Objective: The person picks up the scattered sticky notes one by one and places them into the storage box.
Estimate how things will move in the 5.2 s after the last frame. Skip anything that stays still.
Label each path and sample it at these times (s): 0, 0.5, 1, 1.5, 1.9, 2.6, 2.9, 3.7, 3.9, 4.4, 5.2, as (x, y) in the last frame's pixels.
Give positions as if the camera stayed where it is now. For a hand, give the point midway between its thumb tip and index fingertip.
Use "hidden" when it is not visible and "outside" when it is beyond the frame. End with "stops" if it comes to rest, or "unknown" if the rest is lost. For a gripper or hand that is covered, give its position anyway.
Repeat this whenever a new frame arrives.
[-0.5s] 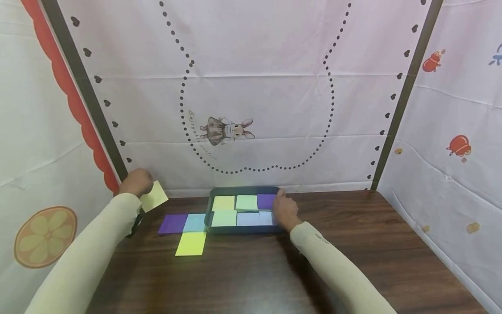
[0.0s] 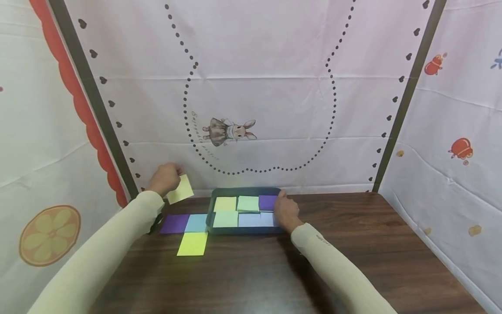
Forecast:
pale yellow sticky note: (180, 189) (209, 193) (236, 203) (247, 215) (249, 218) (253, 220) (253, 221) (253, 220) (252, 220) stops
left hand: (170, 178) (201, 181) (228, 192) (239, 204) (241, 208) (240, 210) (240, 209) (238, 210) (236, 208) (229, 202) (207, 192)

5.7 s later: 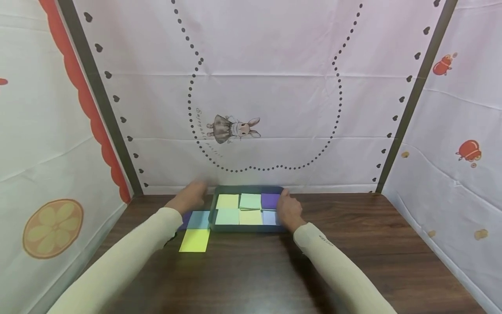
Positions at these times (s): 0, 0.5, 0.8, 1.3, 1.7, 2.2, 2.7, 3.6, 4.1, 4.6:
light blue sticky note: (199, 220) (199, 220) (200, 219) (200, 218) (199, 218) (197, 214) (194, 207) (205, 185) (229, 190) (246, 201)
left hand: (195, 197) (195, 216) (198, 215) (197, 210) (196, 211) (189, 204) (187, 197) (199, 174) (222, 180) (237, 191)

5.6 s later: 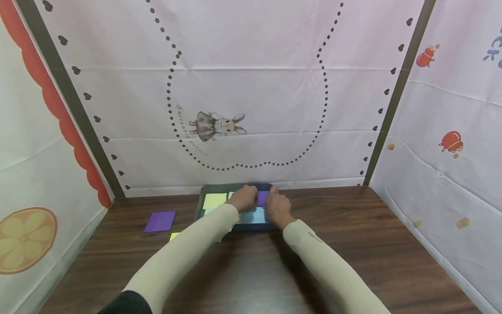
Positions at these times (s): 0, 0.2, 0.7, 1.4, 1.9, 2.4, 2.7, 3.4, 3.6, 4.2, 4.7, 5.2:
purple sticky note: (160, 222) (160, 222) (160, 222) (160, 222) (160, 222) (160, 222) (160, 222) (160, 222) (153, 227) (155, 223) (152, 221) (164, 208)
left hand: (244, 206) (246, 205) (249, 208) (250, 208) (242, 203) (210, 187) (191, 185) (157, 215) (156, 221) (157, 218) (161, 204) (165, 190)

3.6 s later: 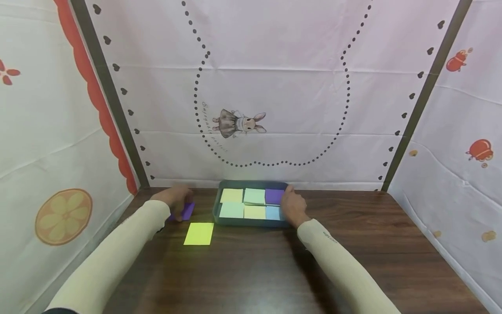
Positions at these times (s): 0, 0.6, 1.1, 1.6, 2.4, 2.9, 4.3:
purple sticky note: (182, 212) (183, 210) (182, 208) (191, 195) (230, 184) (235, 190) (235, 195)
left hand: (177, 210) (178, 208) (183, 195) (187, 182) (220, 180) (220, 190) (216, 196)

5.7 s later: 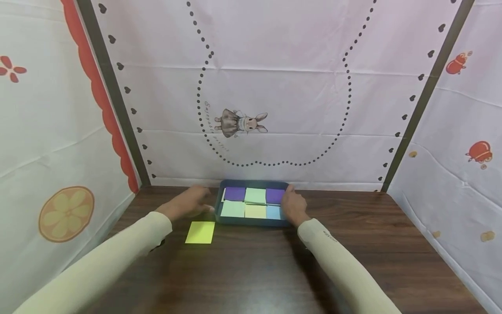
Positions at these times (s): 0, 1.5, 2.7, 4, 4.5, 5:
bright yellow sticky note: (200, 232) (197, 228) (234, 181) hidden (240, 194) (240, 194)
left hand: (204, 203) (196, 221) (223, 176) (228, 193) (231, 198) (231, 198)

